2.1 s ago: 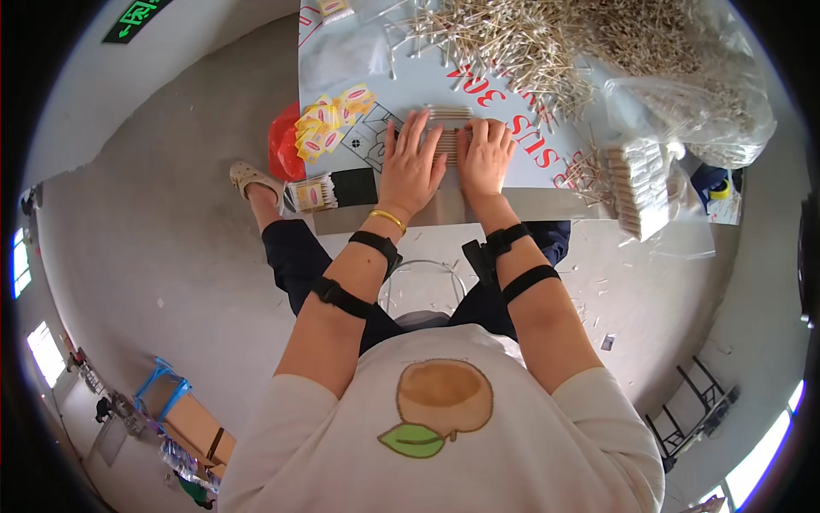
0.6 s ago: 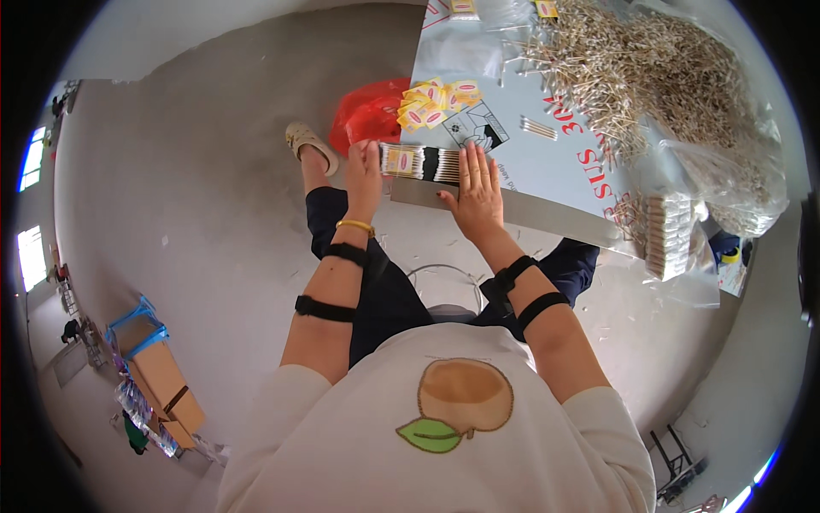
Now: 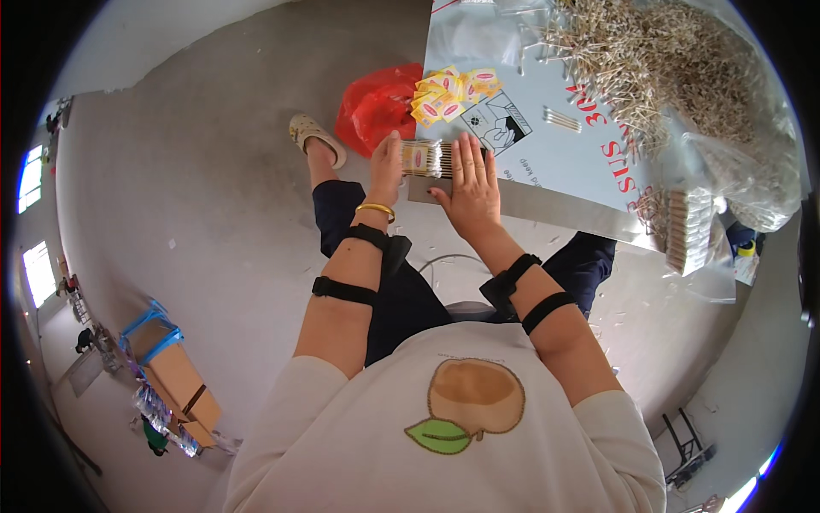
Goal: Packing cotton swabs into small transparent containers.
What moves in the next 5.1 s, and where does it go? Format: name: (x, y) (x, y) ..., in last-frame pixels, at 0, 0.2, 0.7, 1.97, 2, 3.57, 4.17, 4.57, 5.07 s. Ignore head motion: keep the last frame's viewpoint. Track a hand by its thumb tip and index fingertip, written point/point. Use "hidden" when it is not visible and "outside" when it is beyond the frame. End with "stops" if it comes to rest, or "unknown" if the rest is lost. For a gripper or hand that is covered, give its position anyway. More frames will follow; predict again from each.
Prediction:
clear cotton swab packet with yellow label: (419, 158) (422, 158) (419, 156) (425, 161) (425, 160) (412, 155) (419, 207) (497, 318) (529, 388)
left hand: (391, 130)/(404, 145) (392, 130)/(403, 146) (419, 161)/(405, 139) (395, 136)/(399, 148) (396, 136)/(399, 147) (403, 157)/(405, 142) (442, 228)/(398, 169) (524, 344)/(505, 303) (548, 410)/(555, 402)
right hand: (430, 189)/(457, 140) (421, 188)/(450, 140) (420, 185)/(451, 139) (418, 184)/(451, 140) (419, 184)/(451, 140) (436, 165)/(422, 146) (435, 247)/(435, 222) (561, 350)/(573, 362) (571, 428)/(574, 436)

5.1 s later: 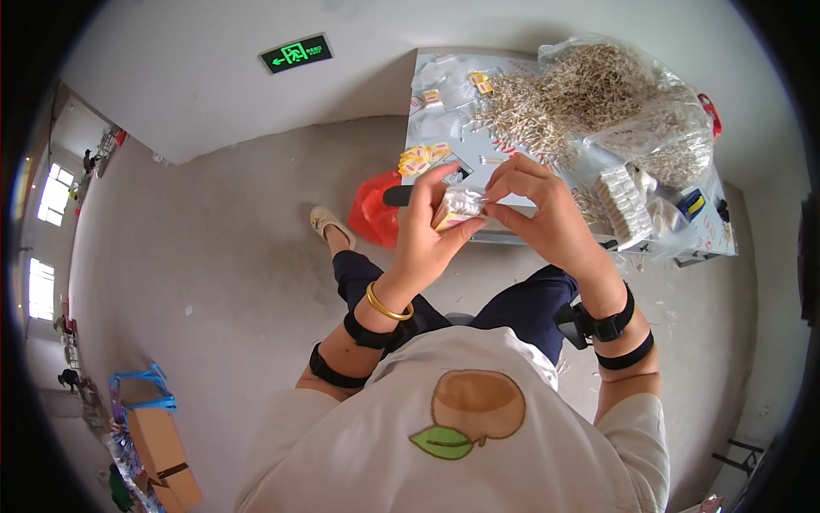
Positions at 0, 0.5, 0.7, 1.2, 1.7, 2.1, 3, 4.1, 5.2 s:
clear cotton swab packet with yellow label: (459, 208) (481, 238) (491, 252) (496, 255) (495, 225) (489, 215) (504, 207) (489, 213) (485, 217)
left hand: (479, 220)/(456, 168) (499, 235)/(500, 225) (511, 243)/(509, 235) (514, 253)/(518, 235) (487, 197)/(487, 196) (482, 194)/(483, 193) (496, 191)/(493, 187) (486, 201)/(481, 199) (479, 210)/(476, 214)
right hand: (494, 211)/(493, 204) (497, 226)/(482, 212) (501, 240)/(483, 227) (506, 231)/(488, 224) (509, 203)/(509, 200) (514, 198)/(510, 193) (513, 191)/(513, 188) (499, 202)/(499, 201) (488, 213)/(493, 217)

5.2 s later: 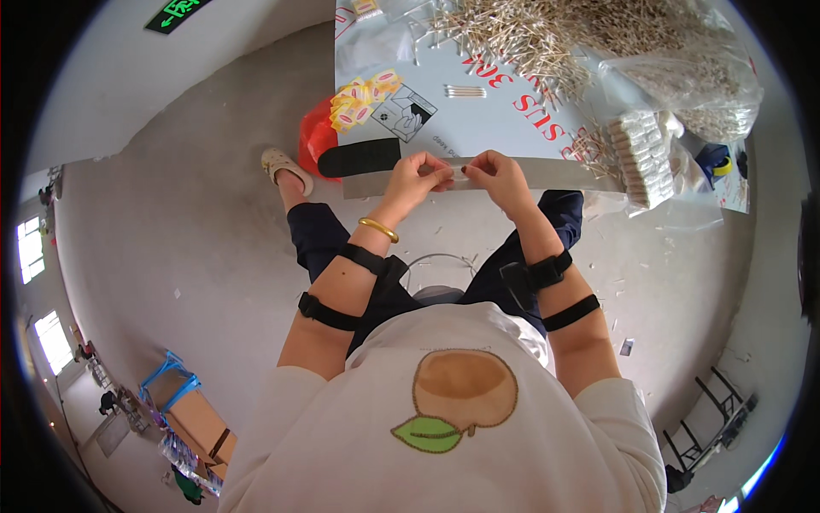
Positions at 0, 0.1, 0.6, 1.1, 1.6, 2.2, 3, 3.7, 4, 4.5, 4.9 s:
clear cotton swab packet with yellow label: (457, 174) (456, 176) (461, 171) (536, 298) (563, 422) (549, 493) outside (534, 453) (533, 419) (538, 346) (424, 341)
left hand: (449, 168)/(445, 170) (452, 169)/(448, 170) (451, 164)/(448, 166) (496, 316)/(482, 295) (518, 449)/(509, 430) outside/(489, 507) outside (517, 466)/(520, 448) (523, 431)/(505, 411) (510, 356)/(498, 321) (395, 330)/(437, 309)
right hand: (462, 170)/(469, 170) (461, 172)/(471, 171) (474, 164)/(474, 165) (576, 287)/(569, 266) (598, 411)/(608, 395) (607, 475)/(611, 461) (570, 509)/(579, 512) (560, 448)/(573, 443) (556, 410)/(574, 410) (581, 313)/(571, 295) (602, 337)/(579, 309)

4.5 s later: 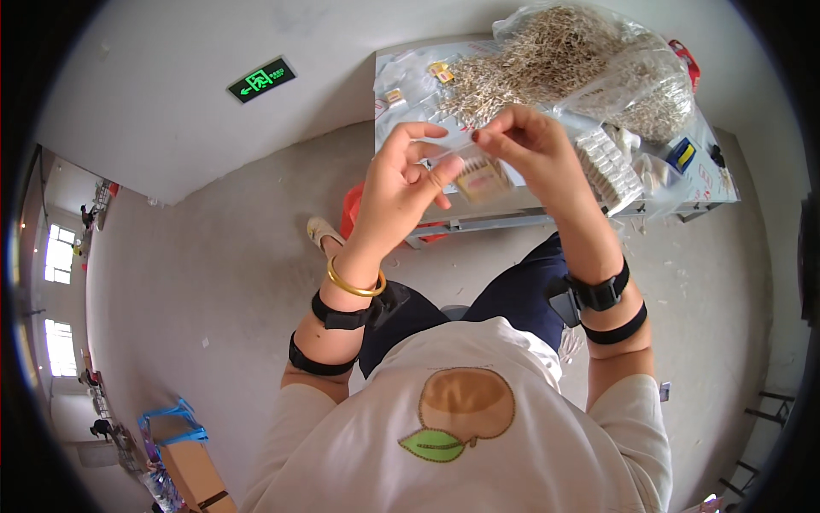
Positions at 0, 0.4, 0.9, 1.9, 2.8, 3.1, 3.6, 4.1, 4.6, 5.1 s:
clear cotton swab packet with yellow label: (479, 174) (413, 176) (430, 183) (435, 187) (454, 216) (455, 215) (437, 202) (448, 214) (470, 226) (478, 225)
left hand: (452, 156)/(449, 159) (396, 151)/(418, 153) (394, 148)/(399, 170) (388, 144)/(387, 173) (413, 156)/(403, 188) (415, 157)/(405, 188) (407, 148)/(405, 176) (417, 158)/(415, 181) (455, 176)/(437, 198) (451, 175)/(438, 200)
right hand: (482, 132)/(482, 138) (497, 137)/(489, 143) (482, 158)/(479, 165) (480, 169)/(473, 156) (491, 252)/(480, 206) (491, 250)/(479, 205) (454, 258)/(451, 169) (454, 257)/(446, 185) (459, 267)/(450, 218) (481, 259)/(455, 223)

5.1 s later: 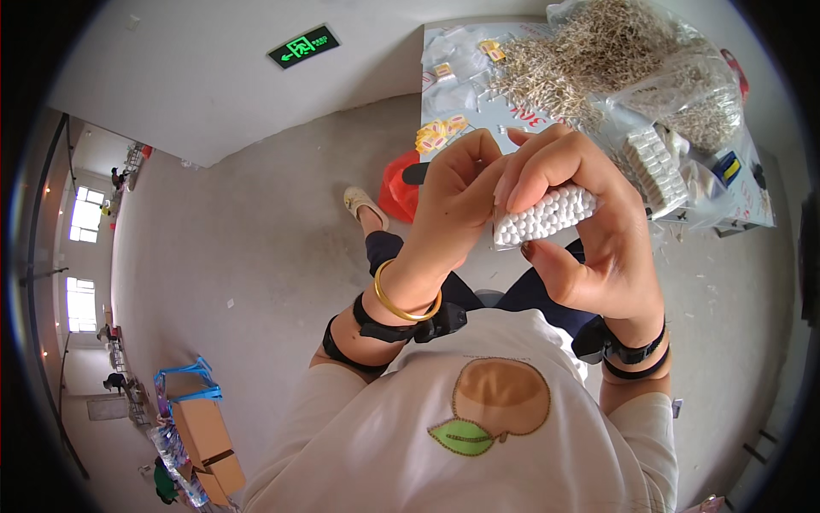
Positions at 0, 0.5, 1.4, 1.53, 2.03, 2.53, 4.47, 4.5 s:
clear cotton swab packet with yellow label: (542, 213) (544, 218) (548, 242) (547, 242) (538, 216) (529, 201) (501, 210) (500, 208)
left hand: (515, 155)/(499, 180) (511, 163)/(495, 188) (518, 211)/(528, 190) (519, 211)/(527, 192) (501, 208)/(517, 175) (474, 217)/(500, 168) (506, 246)/(497, 205) (506, 244)/(495, 205)
right hand: (544, 251)/(524, 208) (542, 259)/(524, 211) (536, 288)/(534, 234) (532, 289)/(533, 239) (529, 271)/(555, 225) (513, 300)/(547, 221) (546, 259)/(586, 235) (559, 256)/(605, 241)

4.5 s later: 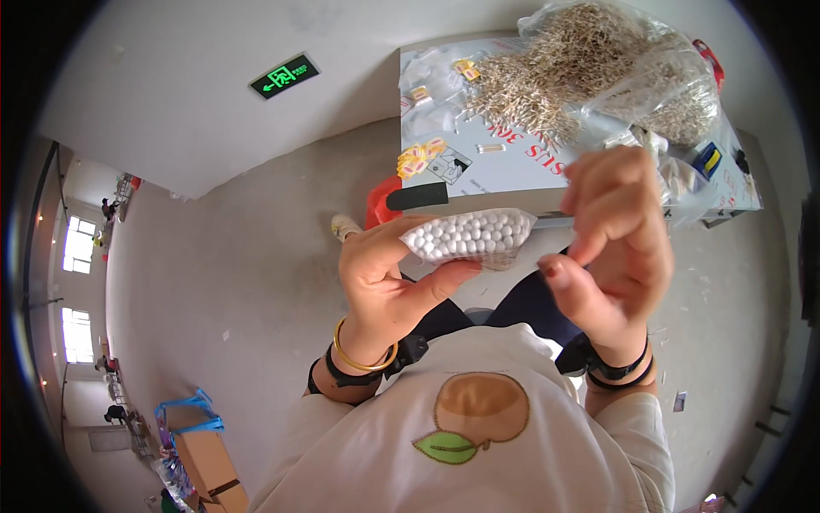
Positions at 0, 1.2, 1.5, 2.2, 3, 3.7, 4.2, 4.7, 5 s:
clear cotton swab packet with yellow label: (470, 237) (466, 255) (475, 260) (476, 266) (473, 252) (473, 219) (463, 198) (453, 187) (458, 184)
left hand: (478, 270)/(464, 234) (492, 285)/(466, 231) (488, 277)/(466, 225) (483, 269)/(463, 226) (470, 253)/(450, 218) (486, 293)/(420, 148) (468, 270)/(386, 136) (459, 267)/(373, 134) (461, 266)/(376, 129)
right hand: (524, 281)/(569, 261) (530, 274)/(521, 226) (545, 272)/(544, 250) (545, 258)/(542, 241) (536, 302)/(522, 164) (483, 274)/(466, 172) (475, 261)/(461, 152) (466, 251)/(450, 141) (473, 243)/(457, 135)

